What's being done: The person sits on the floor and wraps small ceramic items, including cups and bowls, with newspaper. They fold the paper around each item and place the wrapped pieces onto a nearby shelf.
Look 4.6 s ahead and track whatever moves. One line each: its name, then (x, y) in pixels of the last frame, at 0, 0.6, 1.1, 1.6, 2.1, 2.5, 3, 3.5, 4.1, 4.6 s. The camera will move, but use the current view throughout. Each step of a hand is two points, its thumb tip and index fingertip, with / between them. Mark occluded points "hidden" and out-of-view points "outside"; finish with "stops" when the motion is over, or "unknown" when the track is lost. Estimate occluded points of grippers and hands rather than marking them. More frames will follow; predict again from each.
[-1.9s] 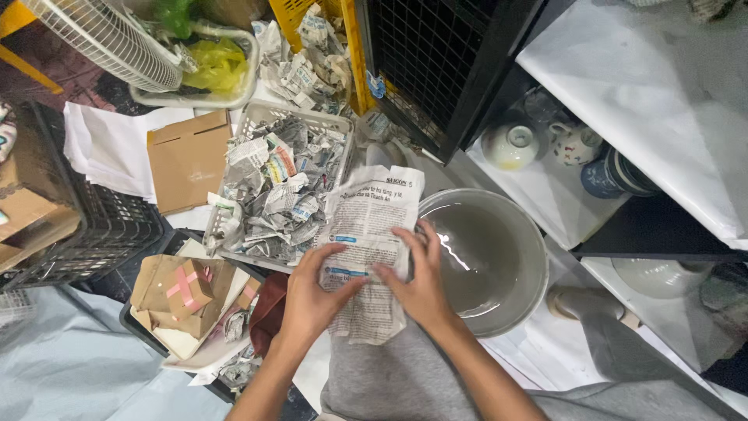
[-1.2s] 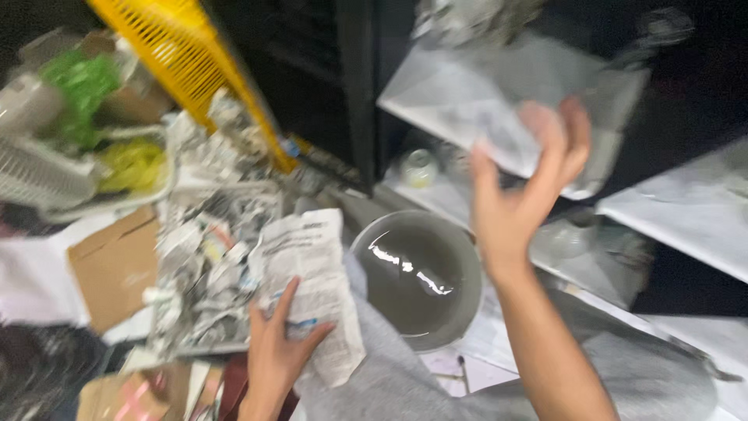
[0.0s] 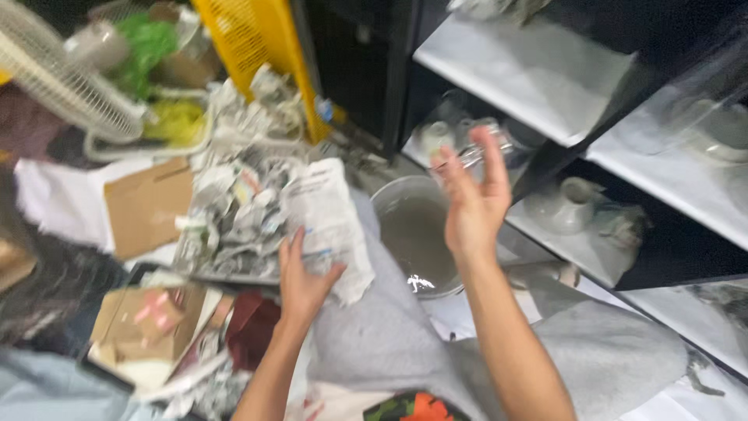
newspaper sheet with black headline: (327, 228) (325, 252) (328, 261) (321, 263) (320, 264) (335, 269) (336, 271) (337, 269) (344, 278) (347, 290)
small clear glass: (477, 149) (344, 303) (344, 309) (343, 316) (340, 319) (344, 319) hidden hidden hidden hidden
left hand: (342, 267)/(299, 227) (338, 321)/(308, 263) (325, 348)/(320, 304) (347, 346)/(334, 310) (345, 336)/(332, 310) (343, 330)/(330, 311) (341, 325)/(325, 310) (330, 305)/(292, 280) (336, 311)/(332, 297) (348, 310)/(333, 301)
right hand: (453, 165)/(481, 132) (353, 286)/(355, 264) (349, 298)/(355, 278) (345, 306)/(357, 287) (404, 303)/(395, 273) (385, 305)/(385, 295) (365, 299)/(370, 295) (357, 298)/(373, 271) (362, 300)/(365, 287) (357, 304)/(361, 279)

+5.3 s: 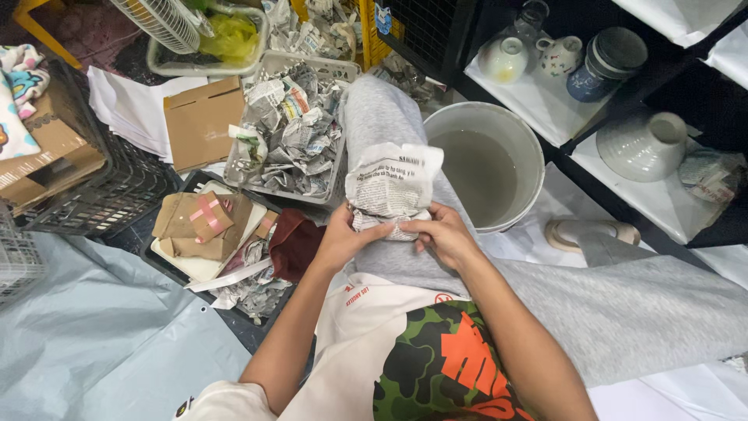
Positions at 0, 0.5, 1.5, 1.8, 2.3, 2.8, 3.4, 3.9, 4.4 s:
newspaper sheet with black headline: (392, 191) (396, 226) (398, 215) (400, 215) (403, 209) (402, 236) (389, 237) (389, 226) (394, 232)
left hand: (389, 229)/(380, 201) (384, 224)/(382, 209) (359, 224)/(358, 209) (362, 223)/(358, 216) (382, 225)/(350, 205) (372, 227)/(378, 207) (371, 220)/(363, 215) (367, 214)/(368, 211) (379, 240)/(380, 221)
right hand: (405, 225)/(404, 211) (409, 221)/(410, 212) (412, 217)/(413, 210) (419, 212)/(414, 208) (410, 216)/(412, 204) (410, 242)/(408, 222) (405, 246)/(393, 215) (405, 240)/(398, 224) (411, 233)/(404, 219)

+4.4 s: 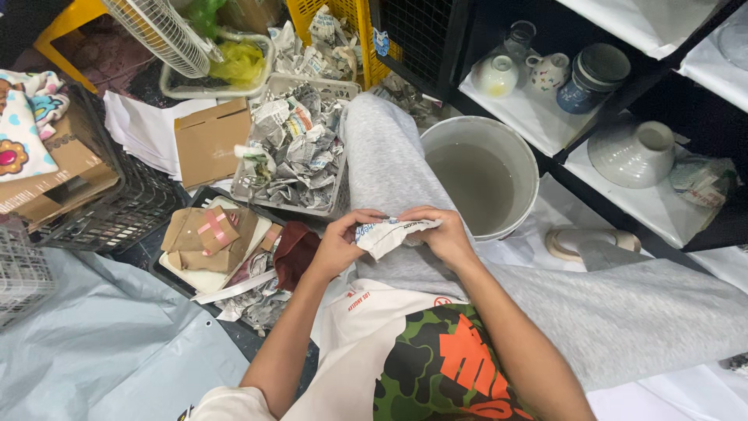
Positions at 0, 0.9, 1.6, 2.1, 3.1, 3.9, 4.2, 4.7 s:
newspaper sheet with black headline: (393, 235) (395, 222) (407, 224) (404, 227) (409, 230) (424, 238) (415, 232) (404, 231)
left hand: (379, 243)/(379, 224) (381, 226)/(382, 212) (398, 239)/(401, 225) (386, 223)/(395, 216) (403, 232)/(401, 231) (430, 252)/(417, 246) (430, 245)/(423, 242) (420, 238)/(420, 242)
right hand: (410, 236)/(403, 223) (411, 225)/(406, 214) (420, 221)/(412, 212) (410, 237)/(412, 222) (416, 224)/(420, 221) (430, 212)/(425, 225) (422, 213)/(410, 213) (416, 228)/(404, 213)

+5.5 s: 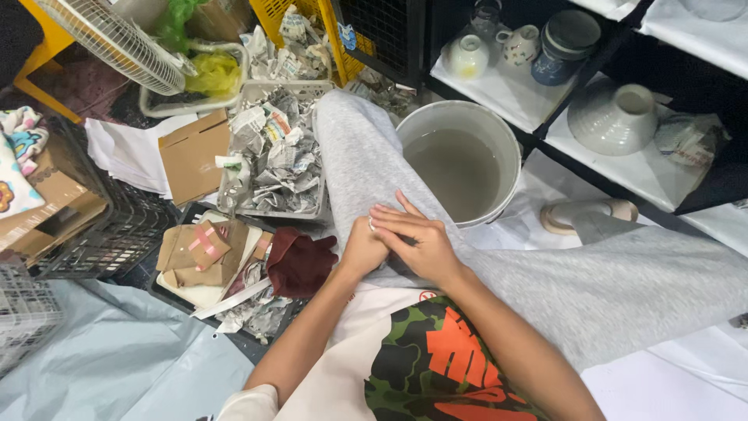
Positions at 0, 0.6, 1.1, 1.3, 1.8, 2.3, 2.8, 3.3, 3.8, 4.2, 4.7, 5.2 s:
newspaper sheet with black headline: (375, 226) (378, 225) (380, 225) (382, 226) (378, 236) (375, 234) (373, 214) (368, 212) (360, 205) (355, 198) (349, 194) (367, 207)
left hand: (391, 232)/(393, 235) (390, 230)/(385, 230) (397, 231)/(396, 234) (396, 232)/(398, 232) (399, 239)/(400, 229) (404, 246)/(399, 238) (353, 162)/(349, 193) (352, 164)/(346, 199) (340, 162)/(340, 196) (337, 158)/(336, 193) (326, 148)/(328, 187) (380, 180)/(370, 208)
right hand: (378, 233)/(370, 220) (369, 238)/(359, 216) (380, 237)/(373, 204) (375, 236)/(370, 217) (380, 234)/(370, 224) (385, 234)/(375, 222) (385, 242)/(391, 202) (395, 227)/(400, 213) (390, 238)/(388, 224) (381, 252)/(377, 222) (383, 245)/(381, 216) (414, 221)/(410, 181)

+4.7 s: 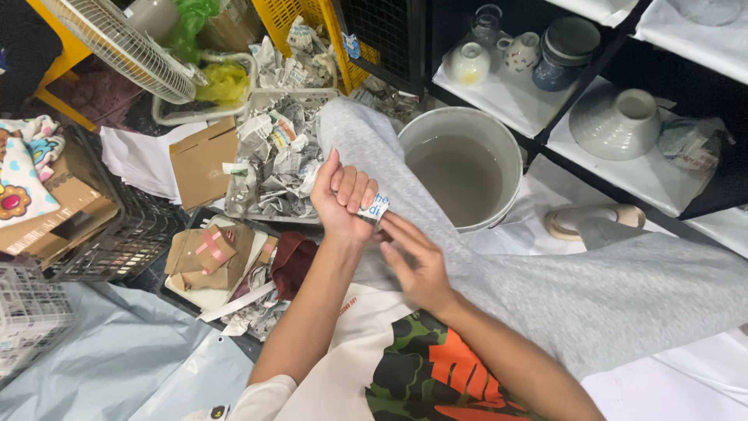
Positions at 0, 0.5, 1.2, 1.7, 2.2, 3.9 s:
newspaper sheet with black headline: (351, 196) (368, 209) (424, 173) (476, 10) outside hidden
left hand: (328, 152)/(329, 190) (380, 183)/(370, 211) (445, 182)/(453, 175) outside outside (300, 176)/(308, 173)
right hand: (384, 247)/(382, 219) (414, 224)/(411, 184) (426, 166)/(422, 146) (482, 99)/(531, 40) outside (398, 93)/(410, 63)

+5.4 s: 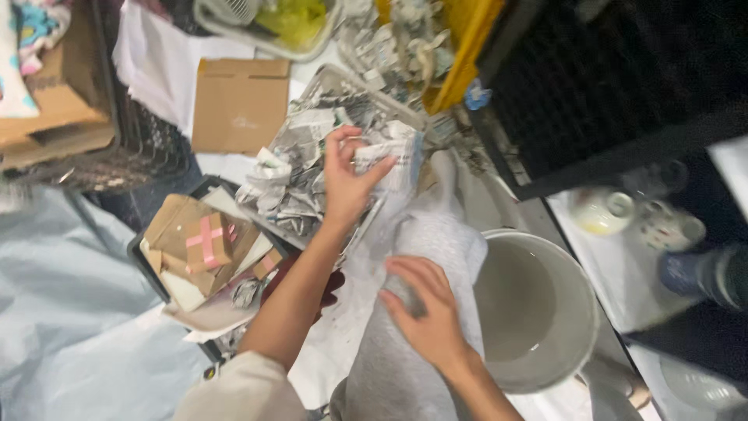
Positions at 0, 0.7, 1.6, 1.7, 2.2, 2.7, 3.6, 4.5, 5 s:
newspaper piece with light blue panel: (388, 156) outside outside outside outside outside (579, 405) (595, 400) outside
left hand: (390, 163)/(361, 138) outside outside outside outside outside/(586, 416) (541, 388)/(560, 391) (531, 382)/(531, 359) (527, 397)/(530, 350)
right hand: (383, 295)/(392, 266) outside outside outside outside outside/(596, 410) outside outside outside

